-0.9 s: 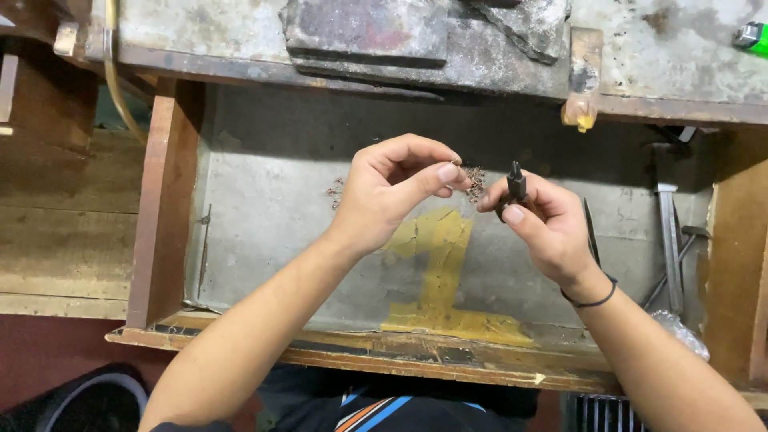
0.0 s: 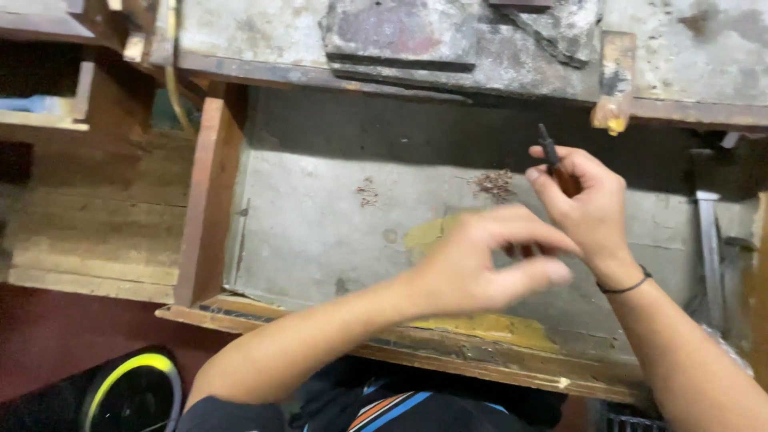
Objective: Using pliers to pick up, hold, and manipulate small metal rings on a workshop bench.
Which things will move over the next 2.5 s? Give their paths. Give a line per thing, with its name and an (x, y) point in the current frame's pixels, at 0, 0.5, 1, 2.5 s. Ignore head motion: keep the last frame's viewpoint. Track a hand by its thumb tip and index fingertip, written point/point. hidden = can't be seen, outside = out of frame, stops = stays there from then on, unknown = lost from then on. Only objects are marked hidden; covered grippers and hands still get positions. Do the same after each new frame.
small pliers with brown handles: (556, 166) (543, 179) (537, 190) (534, 190)
right hand: (534, 173)/(545, 185) (525, 182)/(550, 208) (523, 191)/(544, 212) (520, 193)/(543, 215)

